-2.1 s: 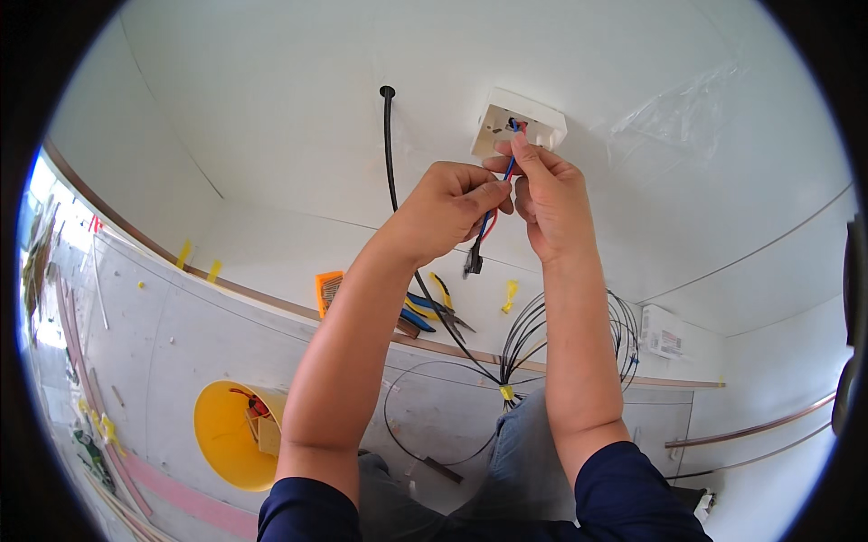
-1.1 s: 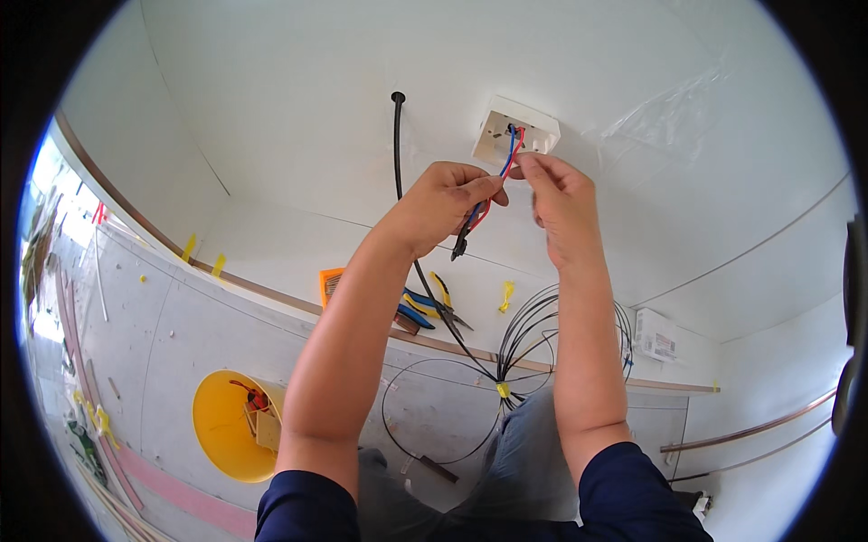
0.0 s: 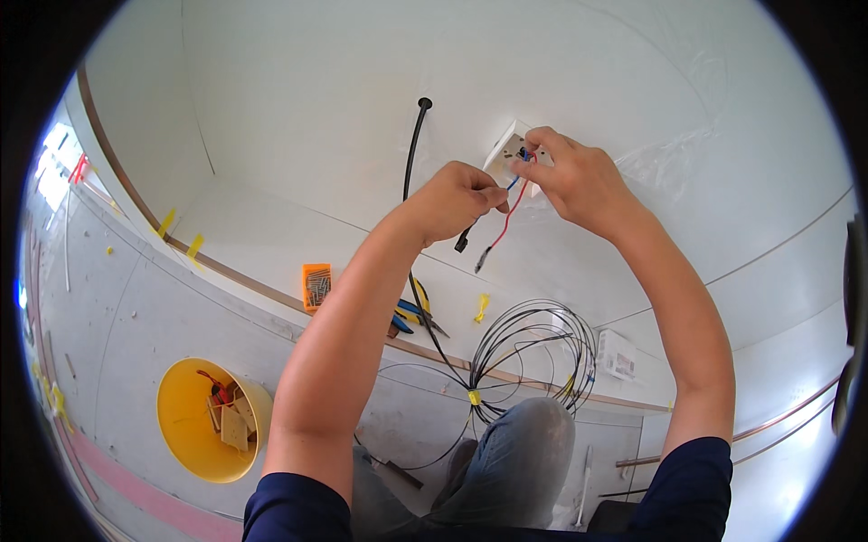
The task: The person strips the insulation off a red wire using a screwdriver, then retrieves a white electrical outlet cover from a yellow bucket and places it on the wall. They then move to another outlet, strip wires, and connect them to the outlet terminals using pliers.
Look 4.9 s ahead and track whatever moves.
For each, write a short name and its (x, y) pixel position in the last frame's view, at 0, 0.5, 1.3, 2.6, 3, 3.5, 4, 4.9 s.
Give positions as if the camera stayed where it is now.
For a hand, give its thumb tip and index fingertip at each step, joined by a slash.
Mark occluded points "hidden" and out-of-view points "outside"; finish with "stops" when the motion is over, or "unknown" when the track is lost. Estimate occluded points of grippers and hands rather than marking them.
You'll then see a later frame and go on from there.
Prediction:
blue-handled wire stripper: (404, 318) (404, 318) (404, 318) (389, 304) (358, 249) (592, 340) (781, 287) (533, 192)
blue wire with black connector: (491, 202) (502, 208) (504, 214) (504, 214) (504, 214) (504, 214) (504, 214) (471, 214)
red wire with black connector: (505, 226) (502, 225) (502, 224) (502, 224) (502, 224) (502, 224) (502, 224) (480, 230)
left hand: (504, 196)/(500, 213) (513, 200)/(509, 219) (376, 282)/(376, 277) (360, 289)/(356, 277) (347, 221)/(339, 222) (459, 247)/(484, 224) (565, 322)/(560, 171) (418, 220)/(416, 218)
right hand: (547, 174)/(525, 167) (547, 178)/(532, 169) (472, 309)/(469, 299) (451, 360)/(453, 349) (419, 377)/(420, 366) (480, 336)/(484, 307) (473, 287)/(490, 280) (495, 189)/(479, 186)

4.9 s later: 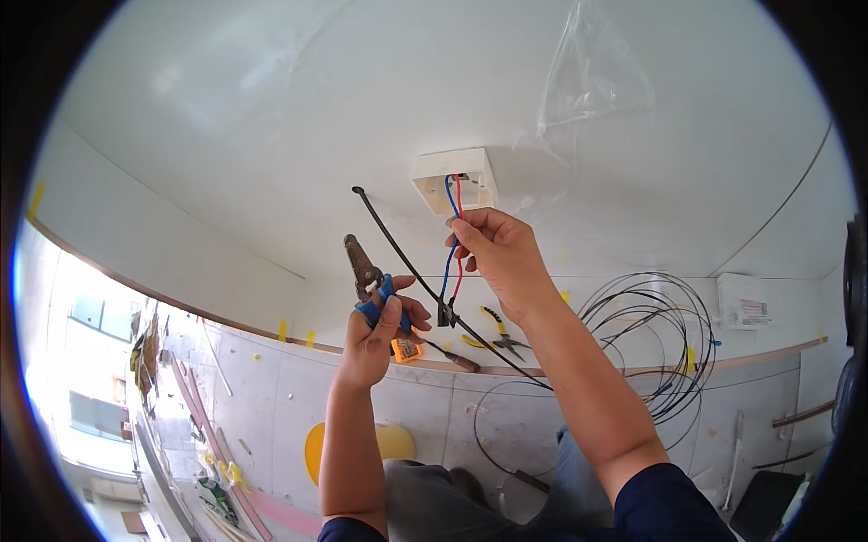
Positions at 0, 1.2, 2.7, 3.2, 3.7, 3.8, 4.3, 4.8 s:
blue-handled wire stripper: (370, 285) (401, 231) (421, 245) (408, 243) (419, 244) (424, 244) stops
blue wire with black connector: (450, 257) (453, 247) (472, 262) (476, 267) (479, 277) (478, 276) (480, 290) (466, 286)
red wire with black connector: (460, 271) (476, 272) (439, 266) (439, 266) (439, 266) (444, 261) (494, 256) (480, 217)
left hand: (394, 295)/(411, 281) (452, 257)/(443, 250) (417, 262)/(409, 256) (407, 257)/(400, 253) (415, 260)/(410, 251) (418, 260)/(414, 251) (414, 263)/(410, 251) (428, 263)/(429, 254)
right hand: (455, 223)/(446, 227) (469, 230)/(466, 224) (471, 213)/(468, 220) (468, 210)/(471, 228) (473, 213)/(471, 224) (473, 214)/(469, 224) (482, 231)/(481, 237) (473, 233)/(472, 239)

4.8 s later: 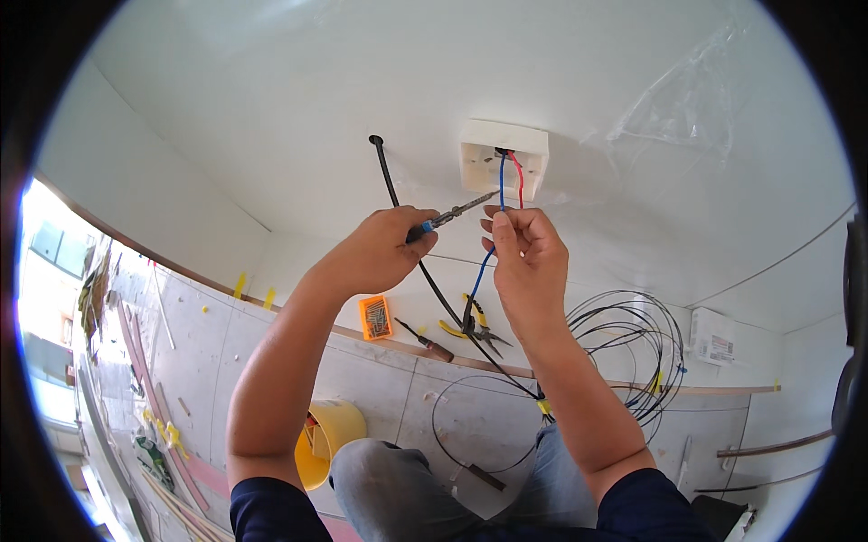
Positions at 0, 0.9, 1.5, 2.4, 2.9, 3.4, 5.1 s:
blue-handled wire stripper: (442, 220) (463, 205) (465, 201) (251, 389) (246, 440) (292, 376) (492, 209)
blue wire with black connector: (481, 272) (474, 273) (474, 276) (422, 338) (433, 328) (426, 306) (426, 306)
red wire with black connector: (522, 203) (527, 210) (523, 212) (508, 238) (508, 238) (508, 238) (532, 249)
left hand: (433, 239)/(432, 228) (438, 220)/(446, 202) (450, 210)/(431, 206) (278, 372)/(292, 374) (271, 426)/(286, 429) (312, 379)/(332, 381) (459, 225)/(450, 225)
right hand: (497, 217)/(491, 223) (491, 222)/(492, 222) (486, 227)/(488, 227) (421, 350)/(425, 347) (432, 330)/(435, 324) (533, 248)/(531, 241) (525, 226)/(515, 228)

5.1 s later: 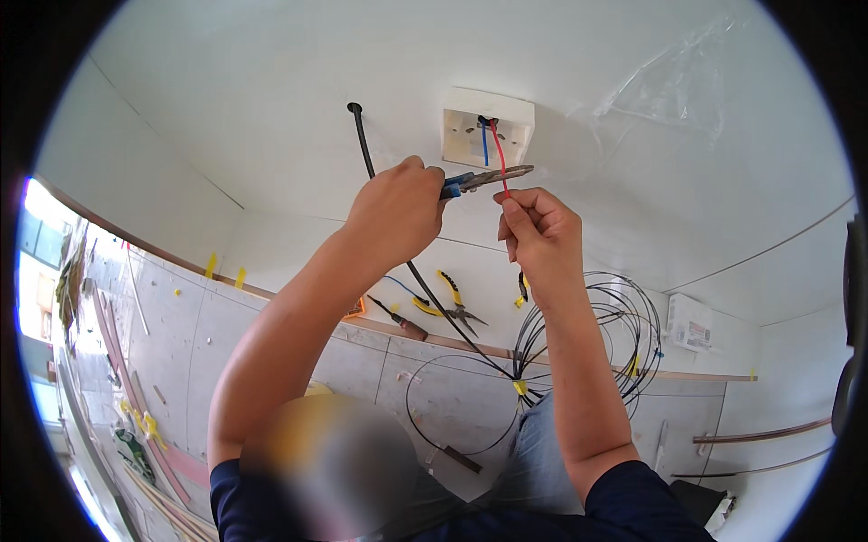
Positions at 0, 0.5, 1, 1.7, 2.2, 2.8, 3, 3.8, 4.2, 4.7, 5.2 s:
blue-handled wire stripper: (471, 183) (473, 182) (468, 182) (363, 308) (266, 377) (289, 370) (295, 375) (317, 370) (321, 344) (318, 266) (315, 273)
red wire with black connector: (511, 224) (514, 224) (518, 228) (496, 263) (396, 295) (475, 292) (464, 288) (427, 287) (414, 275) (408, 281) (408, 281)
left hand: (436, 199)/(427, 198) (448, 192)/(426, 192) (429, 198)/(416, 193) (367, 311)/(356, 315) (295, 376)/(297, 385) (314, 377)/(321, 386) (320, 383)/(327, 400) (339, 377)/(343, 400) (339, 353)/(333, 360) (324, 283)/(307, 274) (374, 348)/(366, 349)
right hand: (505, 201)/(494, 202) (506, 200)/(495, 203) (511, 205)/(500, 209) (496, 259)/(499, 261) (392, 288)/(398, 292) (472, 278)/(473, 282) (454, 269)/(457, 275) (449, 294)/(456, 290) (442, 297)/(450, 291) (469, 288)/(478, 287) (430, 374)/(443, 369)

